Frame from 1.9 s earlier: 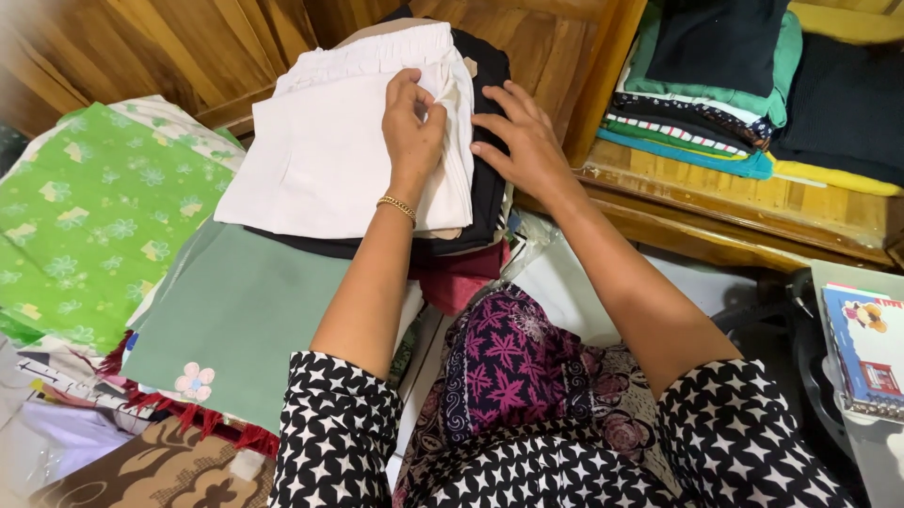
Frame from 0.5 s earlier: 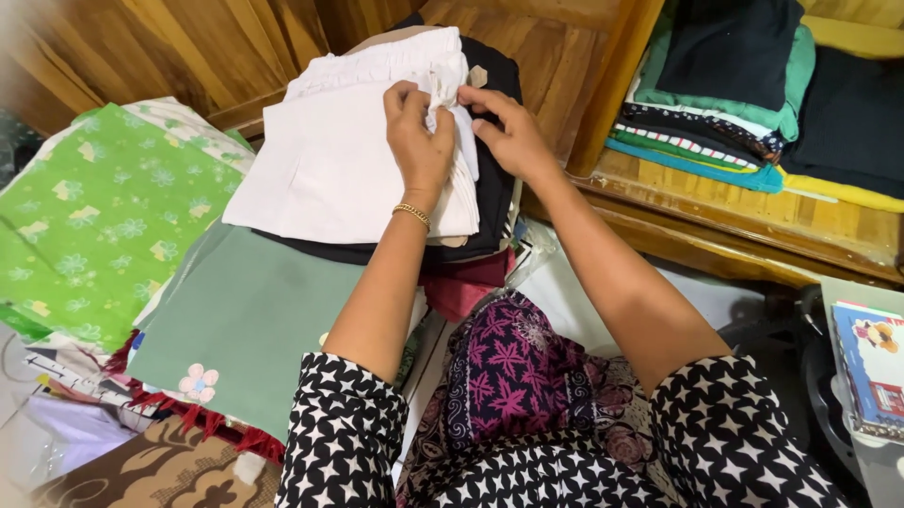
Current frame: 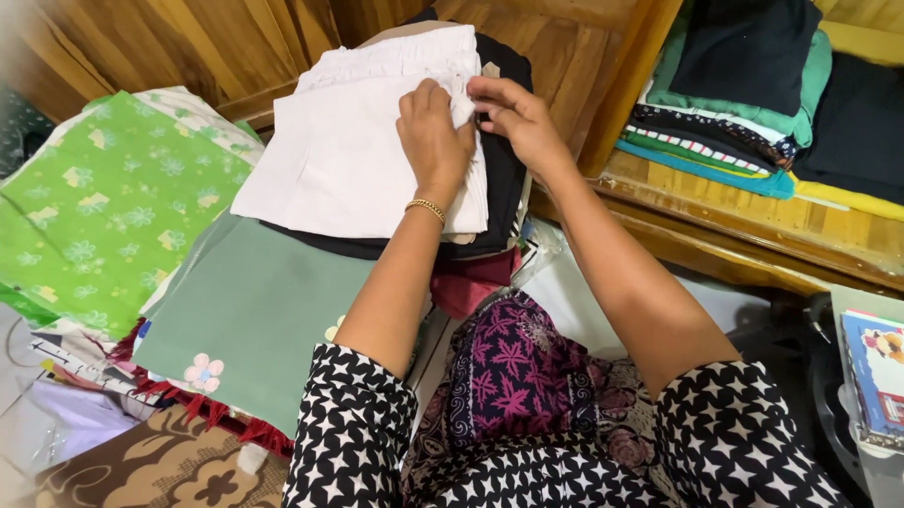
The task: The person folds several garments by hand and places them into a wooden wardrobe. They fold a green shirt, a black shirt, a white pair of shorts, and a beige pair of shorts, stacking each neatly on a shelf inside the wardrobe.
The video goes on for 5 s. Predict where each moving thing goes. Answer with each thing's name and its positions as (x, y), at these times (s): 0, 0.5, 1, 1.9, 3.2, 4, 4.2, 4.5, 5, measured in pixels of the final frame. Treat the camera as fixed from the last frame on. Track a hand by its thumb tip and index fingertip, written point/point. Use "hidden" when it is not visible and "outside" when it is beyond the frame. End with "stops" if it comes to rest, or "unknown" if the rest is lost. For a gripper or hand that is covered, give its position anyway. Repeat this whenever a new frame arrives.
white shorts: (364, 141) (360, 140) (360, 147) (354, 146) (388, 136) (478, 127) stops
left hand: (466, 124)/(448, 104) (423, 101)/(421, 99) (425, 107)/(441, 89) (403, 103)/(403, 82) (420, 104)/(402, 76) (379, 111)/(323, 99) (377, 115)/(366, 123) (386, 113)/(378, 101) (372, 109)/(359, 82)
right hand: (494, 115)/(471, 83) (493, 108)/(474, 90) (438, 97)/(440, 93) (428, 121)/(424, 67) (477, 105)/(488, 74) (566, 95)/(580, 76) (564, 99)/(578, 78) (560, 105)/(575, 82) (558, 111)/(574, 87)

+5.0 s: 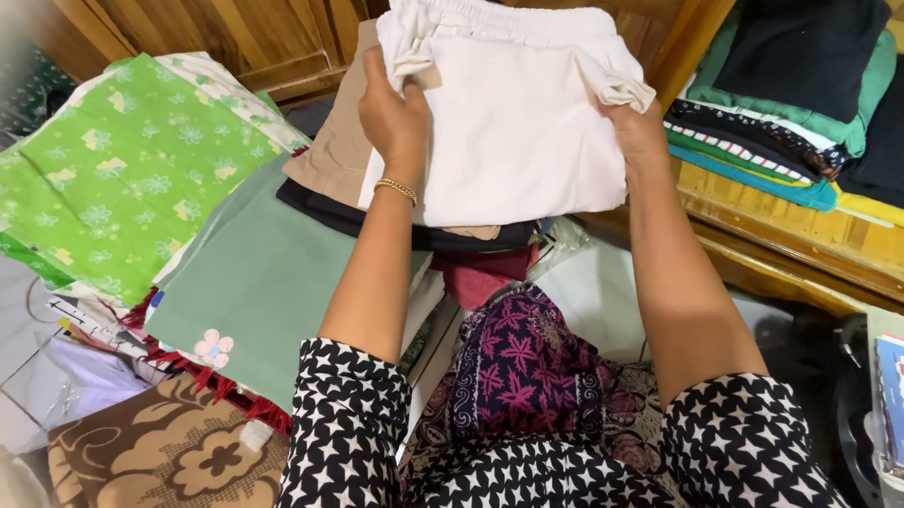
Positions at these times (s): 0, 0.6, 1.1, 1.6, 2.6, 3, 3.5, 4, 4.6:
white shorts: (511, 113) (590, 114) (678, 143) (708, 162) (805, 181) (884, 179) outside outside outside
left hand: (400, 86)/(388, 57) (486, 60)/(478, 46) (586, 88)/(580, 73) (621, 107)/(615, 92) (718, 114)/(725, 84) (786, 111)/(800, 80) (860, 107)/(874, 75) outside outside
right hand: (594, 100)/(612, 75) (684, 100)/(701, 75) (787, 129)/(805, 107) (825, 151)/(844, 137) outside outside outside outside outside

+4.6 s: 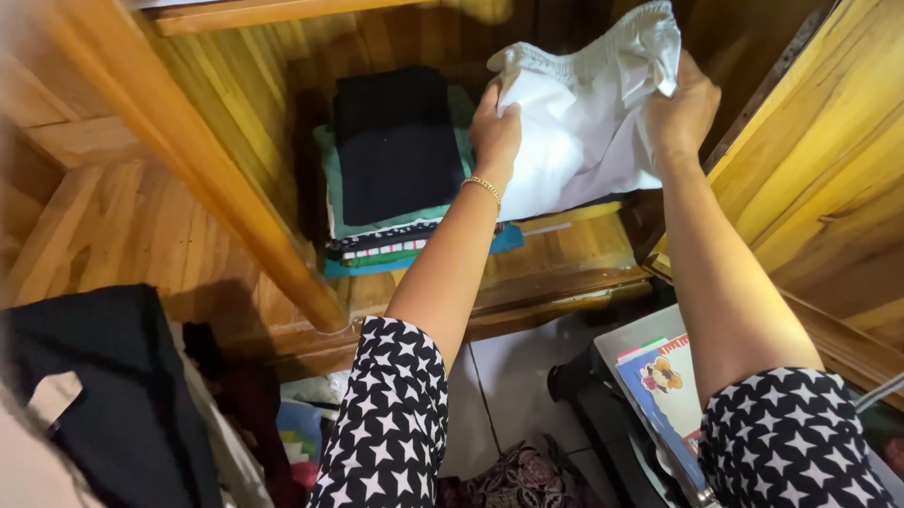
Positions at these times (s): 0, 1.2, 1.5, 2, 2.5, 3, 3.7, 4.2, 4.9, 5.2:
white shorts: (586, 120) (560, 126) (559, 126) (553, 132) (550, 136) (548, 135) (543, 137) stops
left hand: (511, 108)/(503, 78) (584, 202)/(579, 166) (580, 218)/(577, 177) (578, 229)/(577, 182) (577, 229)/(576, 184) (576, 230)/(578, 184) (574, 229)/(577, 185) (535, 158)/(520, 142) (548, 120)/(538, 100) (540, 118)/(530, 103)
right hand: (668, 93)/(648, 59) (631, 102)/(625, 74) (628, 105)/(624, 74) (616, 103)/(616, 79) (618, 107)/(617, 78) (611, 108)/(610, 87) (597, 106)/(602, 89) (534, 117)/(560, 93) (547, 145)/(561, 141) (549, 122)/(540, 128)

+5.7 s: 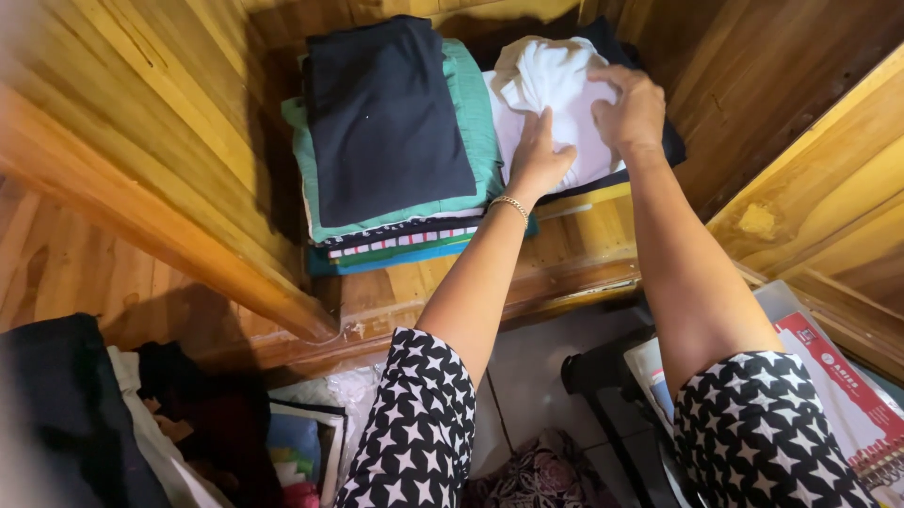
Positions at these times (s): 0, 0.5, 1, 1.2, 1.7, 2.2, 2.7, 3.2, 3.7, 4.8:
white shorts: (558, 110) (567, 112) (556, 110) (559, 99) (569, 113) (553, 103) (565, 101) (564, 102) (568, 101) (559, 89)
left hand: (571, 147)/(549, 108) (588, 172)/(576, 135) (587, 173)/(572, 133) (583, 169)/(570, 120) (579, 175)/(584, 141) (582, 167)/(579, 138) (575, 154)/(570, 127) (587, 169)/(576, 129) (532, 200)/(568, 133) (563, 229)/(563, 163)
right hand: (606, 107)/(591, 76) (615, 64)/(620, 49) (604, 88)/(581, 57) (607, 71)/(615, 26) (527, 94)/(525, 79) (600, 100)/(576, 69) (603, 97)/(608, 57) (607, 97)/(600, 77) (605, 108)/(617, 86) (565, 135)/(579, 108)

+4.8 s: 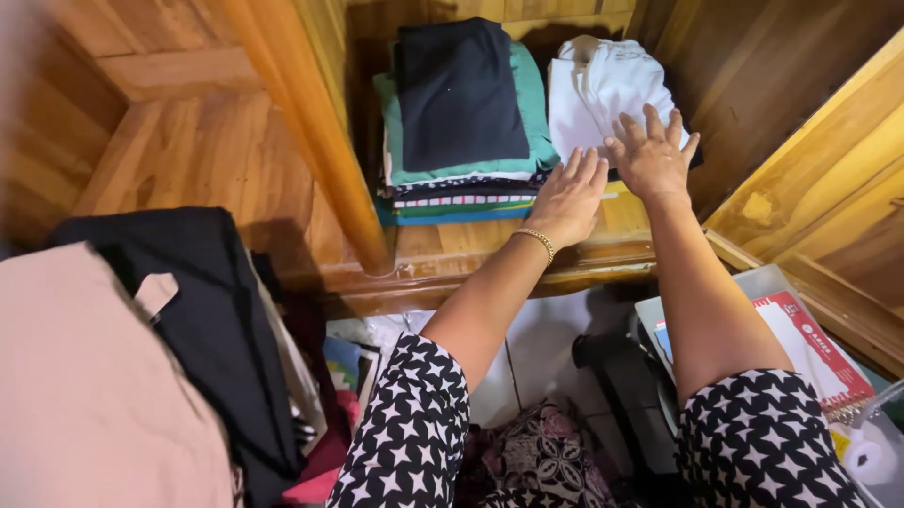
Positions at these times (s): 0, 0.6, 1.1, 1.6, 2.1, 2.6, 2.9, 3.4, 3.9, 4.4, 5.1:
beige shorts: (92, 388) (92, 388) (92, 388) (92, 388) (92, 388) (92, 388) (92, 388) (92, 388) (92, 388) (61, 394) (82, 406)
left hand: (595, 219)/(603, 160) (553, 202)/(565, 152) (508, 204)/(518, 153) (481, 227)/(483, 165) (431, 252)/(421, 185) (359, 267)/(328, 199) (320, 286)/(278, 217) (210, 299)/(175, 248) (226, 310)/(149, 290) (148, 306)/(127, 308) (194, 288)/(175, 283)
right hand: (607, 136)/(622, 115) (594, 136)/(609, 108) (554, 149)/(568, 117) (521, 166)/(532, 127) (458, 207)/(461, 161) (391, 246)/(384, 195) (351, 270)/(340, 217) (270, 341)/(247, 286) (249, 351)/(228, 350) (253, 336)/(222, 342) (205, 315)/(169, 325)

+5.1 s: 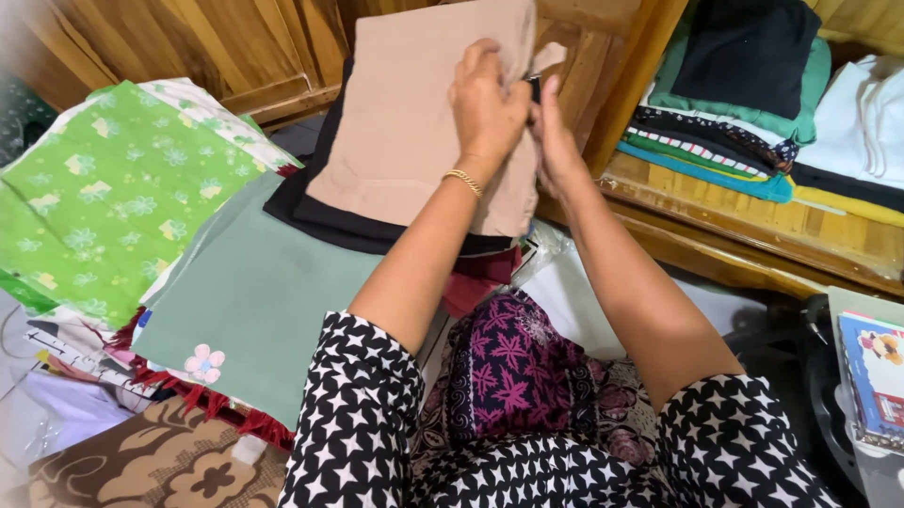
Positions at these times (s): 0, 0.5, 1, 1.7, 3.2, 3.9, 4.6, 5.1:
beige shorts: (431, 120) (456, 129) (529, 136) (592, 143) (763, 181) (807, 171) (860, 146) (898, 140)
left hand: (516, 86)/(504, 79) (468, 70)/(459, 47) (468, 88)/(434, 103) (510, 122)/(509, 103) (665, 148)/(689, 127) (707, 154)/(752, 128) (743, 154)/(791, 118) (772, 149)/(831, 108)
right hand: (552, 82)/(494, 99) (518, 128)/(523, 110) (586, 143)/(594, 126) (647, 159)/(652, 145) (828, 205)/(833, 193) (862, 203)/(873, 185) outside outside

